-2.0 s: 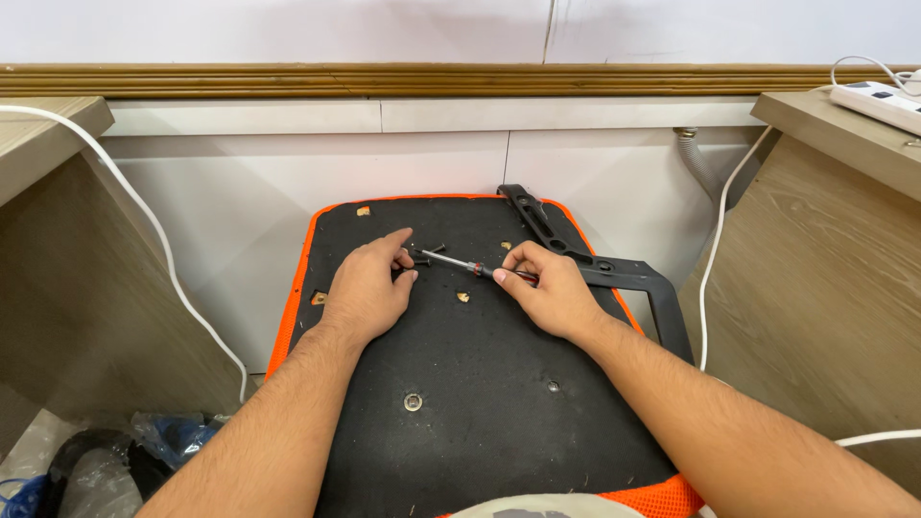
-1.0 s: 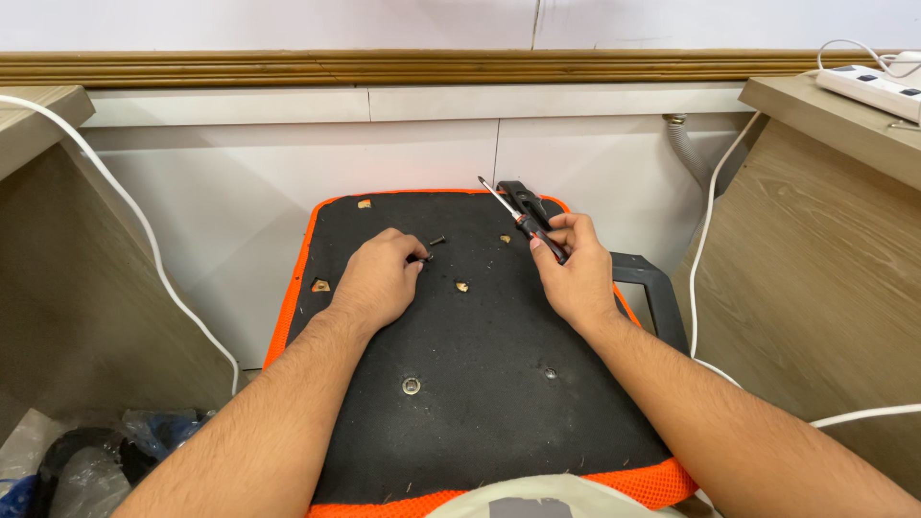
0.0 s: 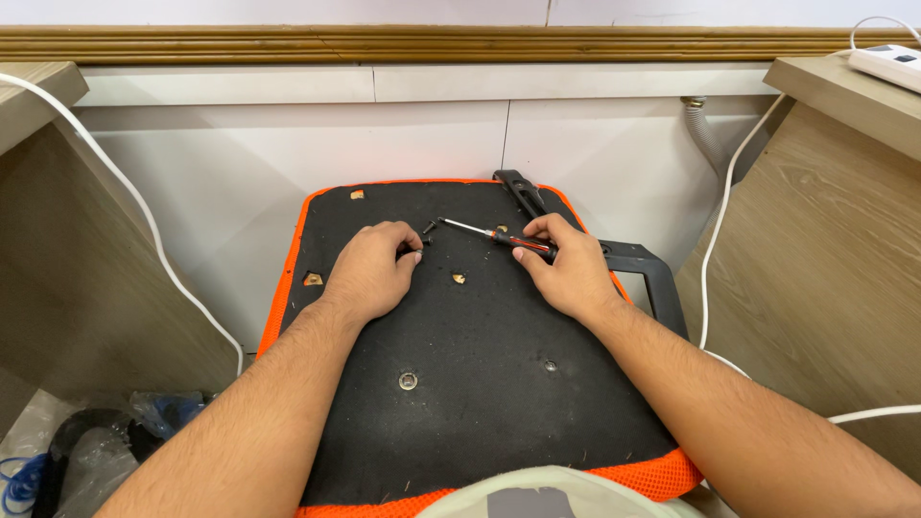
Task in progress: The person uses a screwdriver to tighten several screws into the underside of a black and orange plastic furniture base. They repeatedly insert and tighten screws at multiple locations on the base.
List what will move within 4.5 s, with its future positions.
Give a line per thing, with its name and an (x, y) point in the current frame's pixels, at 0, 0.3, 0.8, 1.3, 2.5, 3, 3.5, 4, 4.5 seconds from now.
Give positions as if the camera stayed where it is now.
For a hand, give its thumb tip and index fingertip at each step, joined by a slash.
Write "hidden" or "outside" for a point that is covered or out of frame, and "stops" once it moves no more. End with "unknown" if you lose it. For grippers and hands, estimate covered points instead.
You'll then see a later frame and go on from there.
black and red screwdriver: (498, 236) (491, 256) (501, 242) (506, 236) (524, 179) (523, 184) (520, 192) stops
black screw: (429, 227) (434, 242) (464, 237) stops
left hand: (417, 255)/(416, 251) (419, 253)/(417, 250) (412, 242)/(413, 238) (412, 243)/(419, 237) (418, 257)/(418, 239) (423, 262)/(424, 231) (434, 270)/(432, 243) stops
right hand: (519, 253)/(531, 235) (512, 272)/(517, 254) (525, 255)/(533, 240) (527, 246)/(546, 220) (519, 159)/(531, 116) (515, 166)/(520, 143) (508, 181)/(511, 163) (497, 183)/(502, 172) (503, 179)/(511, 166)

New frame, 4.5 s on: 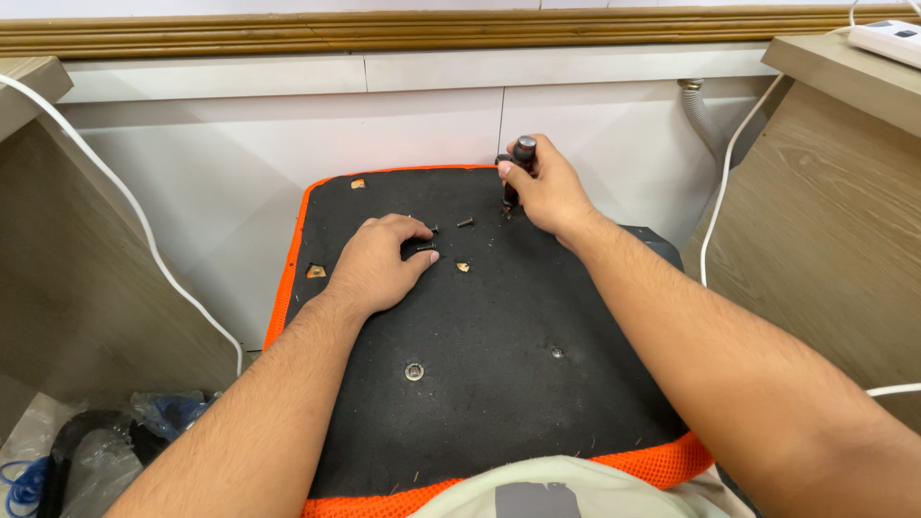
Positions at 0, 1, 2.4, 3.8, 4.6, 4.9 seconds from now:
black and red screwdriver: (515, 177) (521, 156) (516, 158) (517, 179) (515, 139) (492, 153)
right hand: (502, 166)/(509, 152) (514, 135)/(528, 128) (508, 140)/(519, 135) (512, 164)/(513, 165) (509, 114)/(509, 101) (514, 117)/(520, 111)

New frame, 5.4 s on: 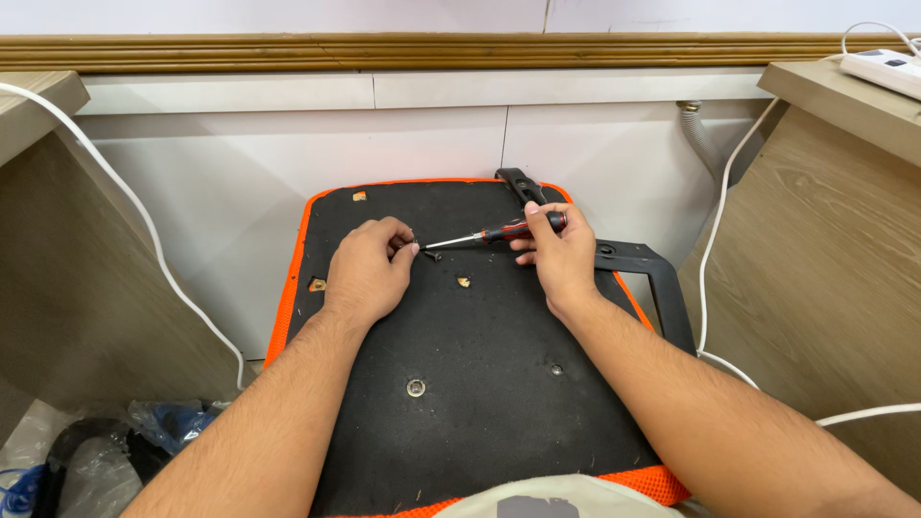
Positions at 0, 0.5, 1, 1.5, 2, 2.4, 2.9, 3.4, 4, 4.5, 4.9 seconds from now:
left hand: (412, 246)/(408, 243) (399, 250)/(400, 246) (396, 257)/(397, 251) (393, 249)/(393, 246) (393, 250)/(395, 244) (395, 252)/(399, 241) (405, 258)/(395, 218) (407, 257)/(398, 218) (411, 260)/(391, 209) (412, 259)/(395, 217) (417, 264)/(397, 211)
right hand: (531, 205)/(534, 214) (511, 211)/(516, 212) (512, 233)/(514, 213) (518, 233)/(515, 218) (519, 235)/(519, 212) (519, 234)/(518, 214) (516, 219)/(523, 209) (509, 207)/(523, 211) (512, 212)/(523, 223) (510, 217)/(516, 220) (507, 214)/(515, 213)

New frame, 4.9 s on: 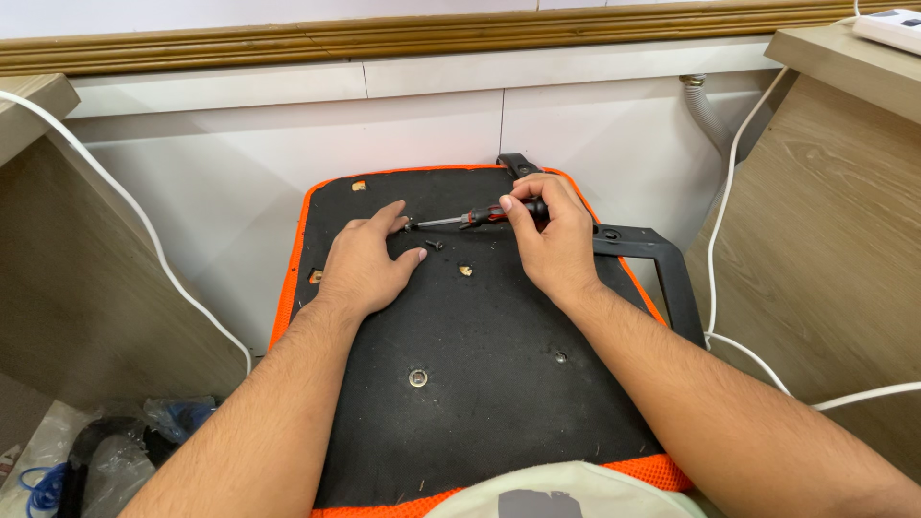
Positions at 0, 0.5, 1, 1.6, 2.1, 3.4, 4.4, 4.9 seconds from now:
right hand: (507, 201)/(515, 199) (503, 197)/(511, 194) (494, 211)/(513, 187) (492, 209)/(512, 179) (488, 214)/(505, 183) (491, 210)/(516, 175) (481, 223)/(498, 180) (487, 217)/(514, 185)

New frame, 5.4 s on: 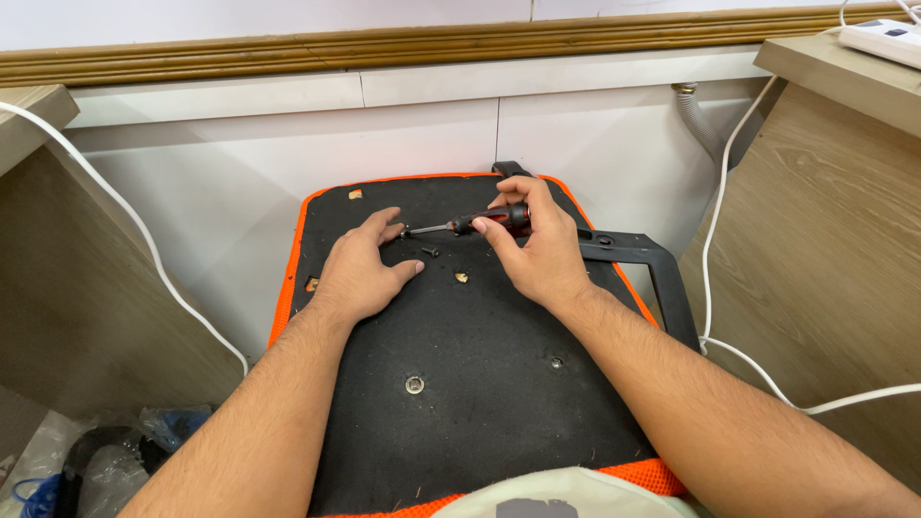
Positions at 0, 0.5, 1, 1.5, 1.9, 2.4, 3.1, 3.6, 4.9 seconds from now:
left hand: (418, 270)/(391, 210) (417, 267)/(377, 204) (416, 266)/(384, 202) (416, 265)/(383, 203) (415, 264)/(385, 203) (415, 265)/(371, 201) (416, 263)/(375, 200) (420, 263)/(381, 203) (431, 254)/(379, 201)
right hand: (481, 225)/(503, 189) (493, 218)/(508, 193) (496, 207)/(509, 188) (493, 206)/(497, 200) (486, 212)/(499, 192) (486, 212)/(499, 198) (477, 222)/(484, 172) (475, 218)/(491, 195) (488, 229)/(495, 196)

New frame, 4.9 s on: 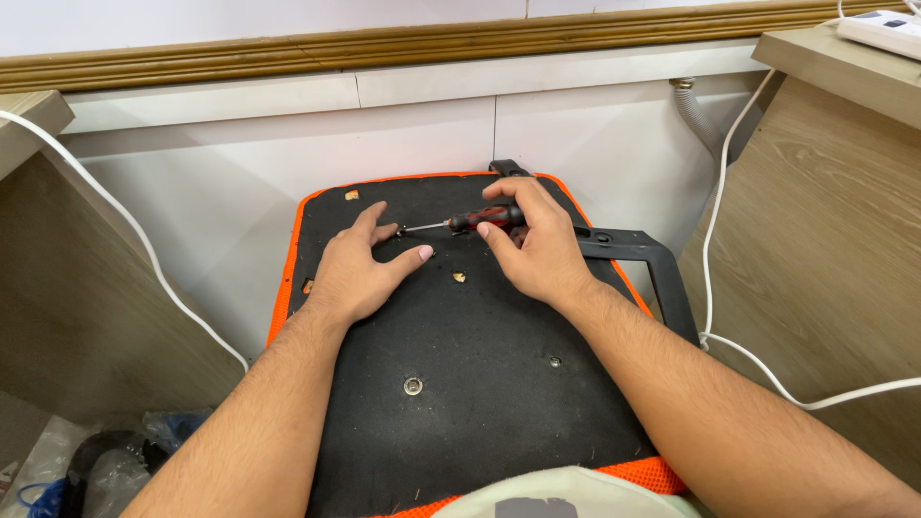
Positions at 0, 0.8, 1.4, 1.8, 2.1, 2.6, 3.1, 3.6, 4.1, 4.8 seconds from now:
left hand: (428, 255)/(375, 203) (424, 262)/(368, 204) (430, 267)/(377, 205) (426, 271)/(383, 208) (427, 271)/(388, 204) (426, 266)/(391, 225) stops
right hand: (485, 230)/(491, 197) (482, 217)/(496, 205) (477, 215)/(488, 192) (479, 222)/(493, 195) (483, 220)/(498, 196) (483, 218)/(500, 196) (484, 224)/(500, 181) (481, 217)/(500, 177) (481, 219)/(499, 176) (479, 224)/(477, 189)

